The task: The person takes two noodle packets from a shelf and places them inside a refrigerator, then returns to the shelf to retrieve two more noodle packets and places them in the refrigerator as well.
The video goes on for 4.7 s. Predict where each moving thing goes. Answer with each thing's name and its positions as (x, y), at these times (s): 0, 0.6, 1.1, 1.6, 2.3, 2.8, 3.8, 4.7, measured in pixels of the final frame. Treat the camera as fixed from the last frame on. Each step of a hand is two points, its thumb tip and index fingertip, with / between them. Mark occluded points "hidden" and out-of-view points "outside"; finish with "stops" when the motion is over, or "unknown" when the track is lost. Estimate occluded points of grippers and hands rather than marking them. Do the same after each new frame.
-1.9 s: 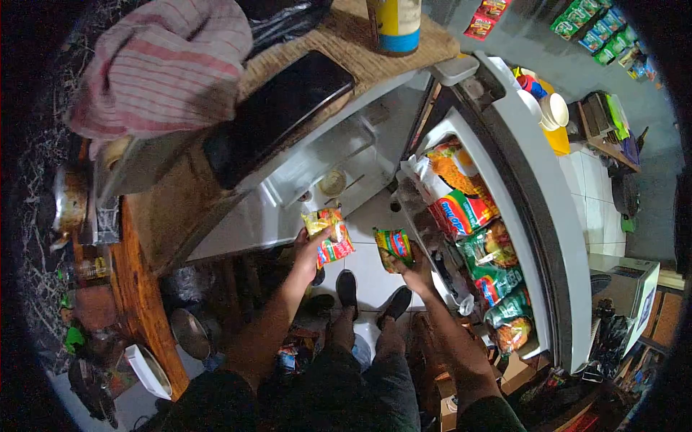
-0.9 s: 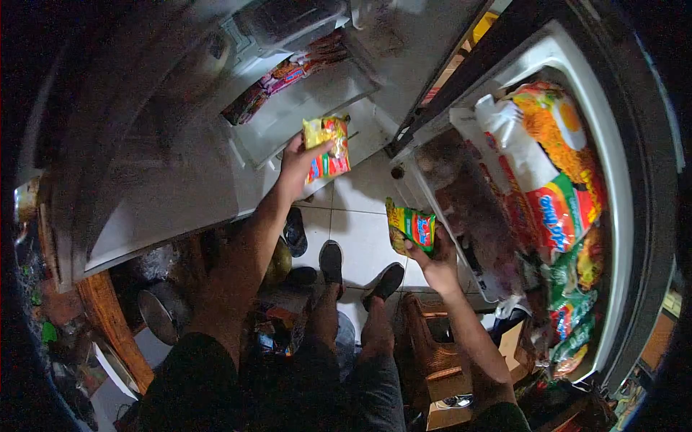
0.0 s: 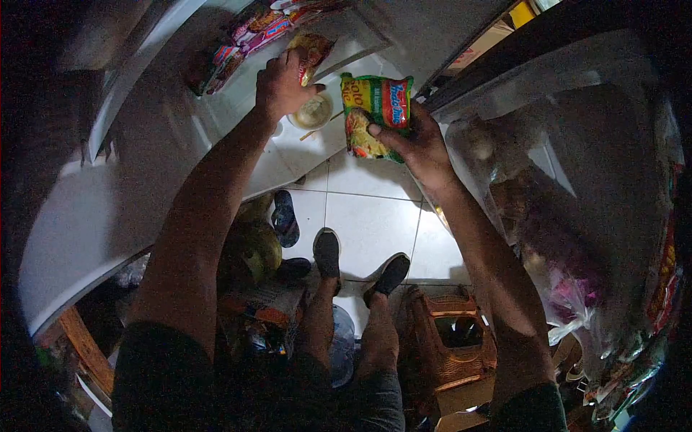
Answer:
yellow noodle packet: (308, 54) (300, 63) (235, 40) (206, 77) (209, 68) (209, 68) (209, 68) hidden
green noodle packet: (375, 116) (382, 116) (369, 85) (368, 86) (292, 33) (264, 16) outside hidden
gray refrigerator door: (573, 216) (573, 216) (573, 216) (573, 216) (573, 216) (573, 216) (573, 216) (602, 253)
left hand: (309, 84)/(297, 54) (296, 80)/(290, 53) (241, 47)/(219, 38) (256, 55)/(242, 42) (298, 61)/(272, 29) (251, 30)/(240, 15) (384, 270)/(365, 226) unknown
right hand: (374, 127)/(383, 104) (377, 124)/(386, 105) (368, 97)/(370, 82) (370, 92)/(382, 75) (356, 77)/(374, 64) (352, 63)/(361, 52) (436, 333)/(439, 300) unknown

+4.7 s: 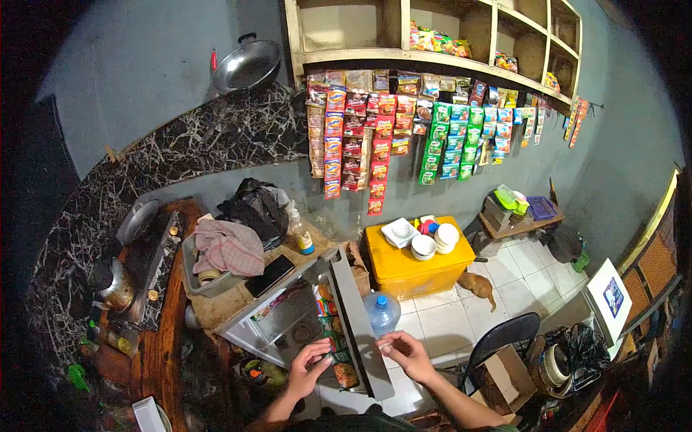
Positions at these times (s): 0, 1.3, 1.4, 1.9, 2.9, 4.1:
gray refrigerator door: (351, 324) (297, 310) (297, 310) (297, 310) (297, 310) hidden
left hand: (330, 360)/(328, 346) (284, 354)/(288, 341) (291, 351)/(295, 340) (340, 335)/(343, 326) (410, 248)/(411, 241) (416, 136)/(414, 129)
right hand: (385, 348)/(382, 339) (350, 341)/(351, 334) (358, 342)/(360, 335) (412, 326)/(411, 321) (471, 236)/(470, 233) (471, 122)/(470, 115)

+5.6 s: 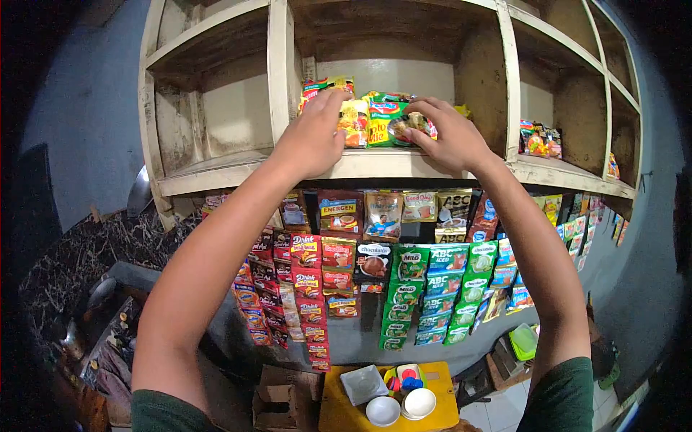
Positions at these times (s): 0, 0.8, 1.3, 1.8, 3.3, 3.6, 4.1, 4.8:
yellow noodle packet: (346, 122) (345, 121) (342, 117) (326, 113) outside outside outside hidden
green noodle packet: (396, 121) (388, 118) (400, 120) (464, 124) outside outside outside outside
left hand: (341, 129)/(345, 95) (336, 138)/(341, 95) (336, 134)/(340, 91) (356, 137)/(317, 102) outside outside outside unknown
right hand: (409, 132)/(413, 110) (401, 130)/(396, 100) (411, 132)/(407, 97) (460, 150)/(470, 104) (202, 431)/(199, 419) outside/(192, 424) outside outside

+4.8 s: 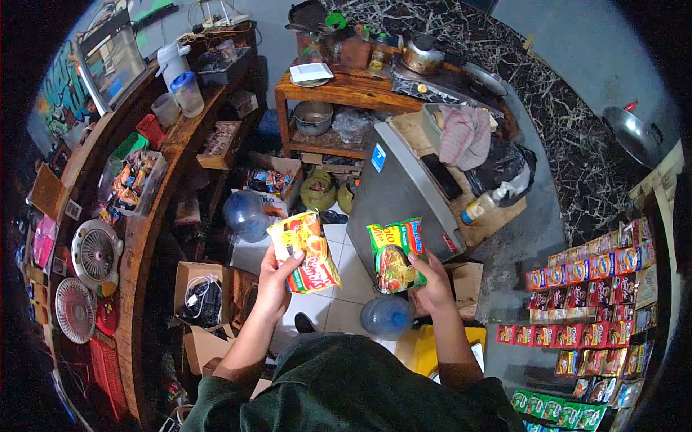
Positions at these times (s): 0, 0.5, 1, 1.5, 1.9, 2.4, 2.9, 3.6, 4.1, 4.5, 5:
yellow noodle packet: (304, 253) (257, 232) (291, 194) (346, 149) (366, 132) (369, 125) (370, 134) (373, 126) (372, 133) (366, 132) (344, 130)
green noodle packet: (398, 255) (337, 224) (366, 185) (409, 163) (427, 168) (411, 163) (395, 186) (375, 157) (353, 165) (348, 168) (343, 154)
gray refrigerator door: (400, 200) (400, 200) (400, 200) (400, 200) (400, 200) (400, 200) (400, 200) (400, 200) (403, 214) (401, 217) (394, 241)
left hand: (300, 252)/(294, 235) (247, 228)/(248, 214) (285, 183)/(287, 177) (348, 139)/(347, 135) (366, 121)/(369, 122) (373, 118)/(378, 118) (372, 126)/(377, 124) (377, 118)/(384, 123) (376, 126)/(386, 132) (370, 126)/(382, 131) (350, 124)/(358, 134)
right hand: (412, 255)/(405, 240) (349, 220)/(348, 211) (376, 180)/(372, 177) (419, 158)/(416, 157) (430, 167)/(436, 166) (416, 162)/(424, 166) (404, 185)/(407, 190) (382, 155)/(389, 164) (356, 162)/(366, 176) (351, 165)/(361, 179) (347, 152)/(357, 163)

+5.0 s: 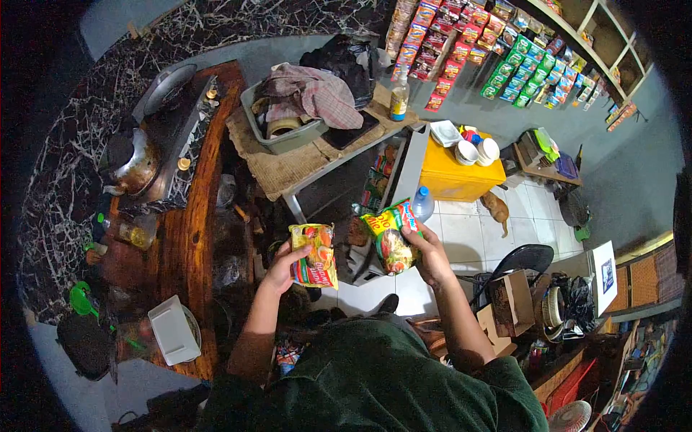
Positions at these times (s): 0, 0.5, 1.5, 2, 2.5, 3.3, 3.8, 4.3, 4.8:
yellow noodle packet: (314, 255) (338, 248) (372, 235) (342, 223) (326, 210) (325, 199) stops
green noodle packet: (393, 237) (440, 239) (435, 234) (375, 224) (376, 223) (365, 204) (355, 193) (319, 164) (317, 169)
gray refrigerator door: (395, 194) (433, 202) (455, 220) stops
left hand: (309, 247)/(314, 236) (334, 241)/(337, 229) (371, 227)/(368, 220) (342, 219)/(337, 216) (327, 204)/(322, 201) (352, 201)/(344, 195) (358, 208)/(347, 188) (310, 168)/(303, 161) (323, 187)/(314, 175)
right hand: (406, 227)/(397, 220) (449, 233)/(444, 226) (436, 242)/(437, 231) (378, 225)/(378, 224) (379, 222)/(380, 220) (369, 201)/(371, 200) (359, 197)/(358, 194) (359, 199)/(358, 197) (359, 201)/(358, 200)

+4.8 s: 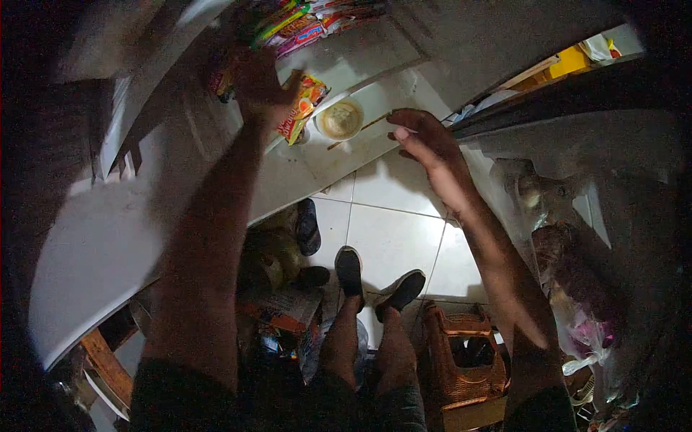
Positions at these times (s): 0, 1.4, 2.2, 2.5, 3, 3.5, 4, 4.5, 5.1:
yellow noodle packet: (299, 107) (231, 78) hidden hidden hidden hidden hidden hidden hidden
gray refrigerator door: (584, 243) (584, 243) (584, 243) (616, 264) hidden hidden hidden hidden hidden
left hand: (302, 68)/(274, 41) (285, 102)/(251, 78) unknown
right hand: (400, 129)/(396, 114) (407, 169)/(396, 151) unknown

